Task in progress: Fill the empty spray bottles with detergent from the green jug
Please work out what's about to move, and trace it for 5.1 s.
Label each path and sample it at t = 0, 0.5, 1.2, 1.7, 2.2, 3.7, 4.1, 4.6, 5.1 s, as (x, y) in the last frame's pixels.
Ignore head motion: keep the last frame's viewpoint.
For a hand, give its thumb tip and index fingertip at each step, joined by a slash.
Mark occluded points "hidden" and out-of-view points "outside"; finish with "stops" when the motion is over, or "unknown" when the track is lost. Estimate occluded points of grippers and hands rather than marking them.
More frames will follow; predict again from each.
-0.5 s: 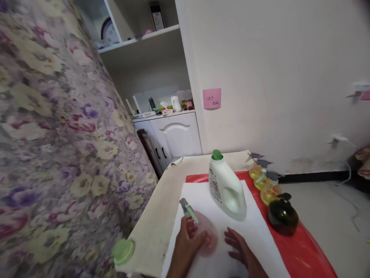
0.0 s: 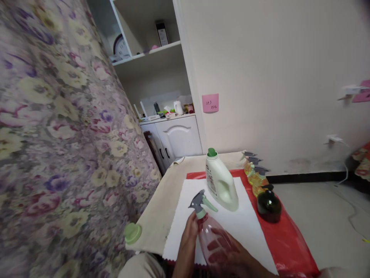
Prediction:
pink translucent spray bottle: (214, 241) (222, 258) (219, 257) (219, 255) (220, 252) (213, 247) (214, 243) (216, 234) (206, 227)
grey and green trigger spray head: (199, 203) (198, 209) (195, 213) (195, 211) (195, 209) (170, 206) (151, 204) (178, 202) (181, 204)
left hand: (194, 220)/(200, 211) (197, 224)/(206, 219) (199, 226)/(204, 217) (202, 221)/(203, 215) (200, 219)/(201, 211) (179, 212)/(176, 203) (161, 207)/(161, 204) (183, 205)/(181, 204) (179, 209)/(179, 210)
right hand: (230, 259)/(214, 231) (235, 255)/(215, 261) outside/(209, 239) (234, 277)/(210, 235) (234, 275)/(211, 235) outside/(212, 232) (224, 272)/(215, 229) (221, 256)/(217, 225) unknown

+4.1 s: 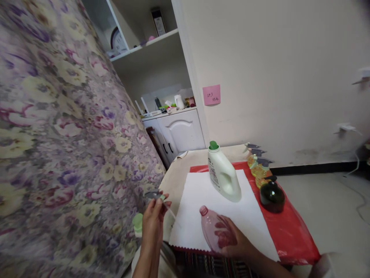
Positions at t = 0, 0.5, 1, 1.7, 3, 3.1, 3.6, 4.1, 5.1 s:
pink translucent spray bottle: (216, 230) (218, 223) (211, 217) (203, 210) (195, 209) (195, 208) (194, 208) (192, 212) (192, 216)
grey and green trigger spray head: (155, 195) (182, 193) (184, 195) (182, 197) (178, 196) stops
pale green detergent jug: (224, 174) (224, 174) (224, 174) (224, 174) (222, 174) (222, 174) (219, 172) (239, 197) (245, 227)
left hand: (164, 198)/(165, 195) (186, 197)/(185, 195) (183, 200)/(183, 201) (179, 208)/(182, 201) (197, 205)/(199, 193) (197, 204)/(200, 194) (195, 201)/(200, 197) (194, 203)/(198, 198) (198, 208)/(200, 198)
right hand: (226, 257)/(217, 218) (223, 242)/(220, 214) unknown

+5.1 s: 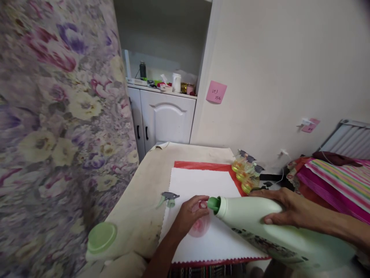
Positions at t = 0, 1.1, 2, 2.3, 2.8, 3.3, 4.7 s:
pale green detergent jug: (276, 230) (271, 220) (272, 220) (273, 219) (274, 219) stops
right hand: (266, 222)/(246, 197) (259, 210)/(245, 196) (261, 210)/(247, 200) (261, 210)/(247, 200) (262, 211)/(249, 202) (260, 209)/(244, 198) (259, 211)/(241, 195)

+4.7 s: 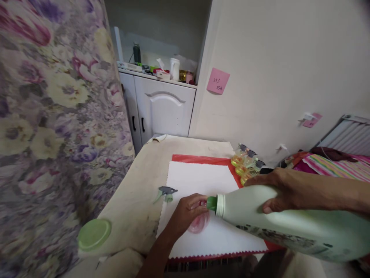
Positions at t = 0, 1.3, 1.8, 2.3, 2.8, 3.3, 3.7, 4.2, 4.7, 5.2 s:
right hand: (265, 212)/(245, 193) (267, 212)/(255, 201) (267, 212)/(253, 198) (268, 212)/(254, 199) (269, 213)/(250, 197) (267, 212)/(252, 198) (268, 211)/(251, 197) (267, 212)/(245, 191) (267, 213)/(244, 189) (267, 212)/(244, 187)

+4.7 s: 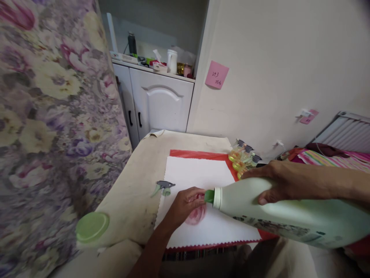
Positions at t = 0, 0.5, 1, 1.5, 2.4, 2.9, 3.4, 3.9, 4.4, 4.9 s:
pale green detergent jug: (283, 210) (284, 210) (283, 210) (284, 211) (284, 211) (284, 211) (284, 211) (278, 224) (271, 211) (224, 170)
right hand: (261, 204)/(240, 182) (261, 204)/(240, 181) (261, 203)/(240, 181) (260, 204)/(244, 186) (259, 202)/(241, 184) (260, 202)/(241, 184) (260, 203)/(241, 183) (265, 214)/(247, 195) (270, 202)/(259, 177) (233, 171)/(238, 157)

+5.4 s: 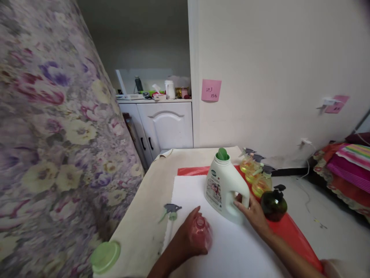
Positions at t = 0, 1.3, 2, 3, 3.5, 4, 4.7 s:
pink translucent spray bottle: (201, 233) (216, 241) (222, 246) (224, 247) (232, 252) (242, 258) (245, 265)
grey and green trigger spray head: (172, 210) (174, 213) (171, 208) (216, 212) (219, 221) (219, 217) (217, 225)
left hand: (205, 258)/(200, 208) (173, 224)/(171, 220) (182, 221)/(179, 214) (236, 228)/(226, 216) (237, 238)/(224, 224) (234, 238)/(227, 219) (237, 243)/(227, 235)
right hand: (235, 201)/(236, 194) (223, 263)/(219, 221) (225, 259)/(223, 225) (226, 265)/(223, 225) (224, 263)/(223, 225) (241, 271)/(231, 232) outside/(232, 239)

